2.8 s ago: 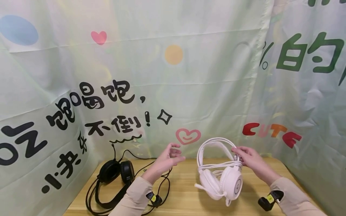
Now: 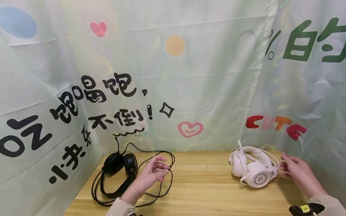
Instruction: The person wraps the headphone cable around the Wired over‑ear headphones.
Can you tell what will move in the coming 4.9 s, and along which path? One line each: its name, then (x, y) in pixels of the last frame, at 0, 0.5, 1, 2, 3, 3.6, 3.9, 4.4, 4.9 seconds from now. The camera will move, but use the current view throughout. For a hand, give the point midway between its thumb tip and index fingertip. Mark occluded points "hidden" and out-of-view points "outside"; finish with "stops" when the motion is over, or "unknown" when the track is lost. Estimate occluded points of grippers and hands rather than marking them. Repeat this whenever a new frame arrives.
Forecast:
left hand: (170, 166) (165, 166) (157, 167) (129, 169) (111, 178) (101, 182) (103, 184) stops
right hand: (286, 157) (270, 147) (244, 145) (186, 159) (155, 169) (144, 174) (142, 175) (137, 180) (135, 181)

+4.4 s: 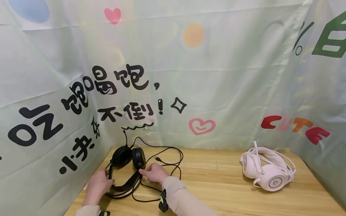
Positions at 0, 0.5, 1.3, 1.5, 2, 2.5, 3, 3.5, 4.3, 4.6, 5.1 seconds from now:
black wired over-ear headphones: (125, 170) (126, 170) (130, 171) (132, 171) (141, 172) (152, 173) (163, 173) (172, 173) (181, 171) stops
left hand: (112, 179) (113, 178) (117, 176) (119, 175) (128, 175) (139, 173) (148, 171) (159, 169) (168, 165) (167, 165) (160, 171)
right hand: (145, 176) (144, 177) (146, 180) (148, 182) (155, 185) (164, 190) (170, 194) (177, 196) (183, 194) stops

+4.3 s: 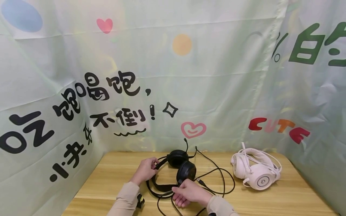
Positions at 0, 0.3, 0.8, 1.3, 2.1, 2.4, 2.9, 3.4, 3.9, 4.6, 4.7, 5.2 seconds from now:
black wired over-ear headphones: (172, 173) (173, 173) (173, 173) (172, 173) (170, 173) (168, 172) (166, 173) (166, 172) (162, 172) (158, 171) stops
left hand: (161, 169) (160, 169) (153, 175) (155, 181) (152, 176) (151, 176) (151, 173) (150, 170) (144, 169) (138, 167) stops
right hand: (175, 197) (175, 197) (175, 197) (175, 197) (174, 199) (171, 200) (169, 200) (169, 200) (170, 201) (186, 190) (189, 187) (197, 162)

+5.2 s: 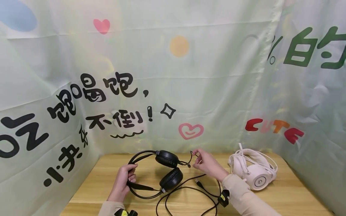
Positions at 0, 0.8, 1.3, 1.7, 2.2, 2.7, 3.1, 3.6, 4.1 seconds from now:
black wired over-ear headphones: (157, 173) (153, 171) (150, 168) (149, 167) (150, 166) (152, 166) (151, 165) (151, 161) (149, 156)
left hand: (136, 168) (133, 166) (130, 165) (130, 165) (132, 165) (136, 165) (135, 165) (133, 164) (129, 161)
right hand: (195, 163) (198, 158) (195, 155) (189, 157) (180, 160) (165, 159) (156, 166) (149, 181) (157, 189)

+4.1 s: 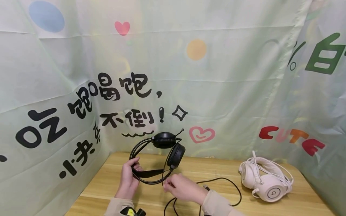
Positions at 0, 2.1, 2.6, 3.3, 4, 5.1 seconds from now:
black wired over-ear headphones: (159, 157) (171, 176) (169, 181) (175, 178) (177, 174) (171, 169)
left hand: (139, 160) (148, 164) (149, 165) (162, 160) (161, 159) (160, 155)

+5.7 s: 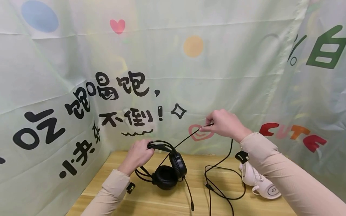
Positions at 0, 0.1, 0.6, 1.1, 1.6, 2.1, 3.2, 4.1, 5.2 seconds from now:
black wired over-ear headphones: (163, 165) (164, 164) (156, 159) (156, 155) (156, 156) (155, 151) (154, 148) (157, 146) (154, 143)
left hand: (154, 151) (153, 150) (145, 147) (140, 144) (139, 149) (136, 150) (136, 155) (137, 154) (134, 151)
right hand: (208, 132) (209, 132) (211, 127) (206, 131) (200, 135) (196, 148) (192, 174) (185, 193) (190, 185)

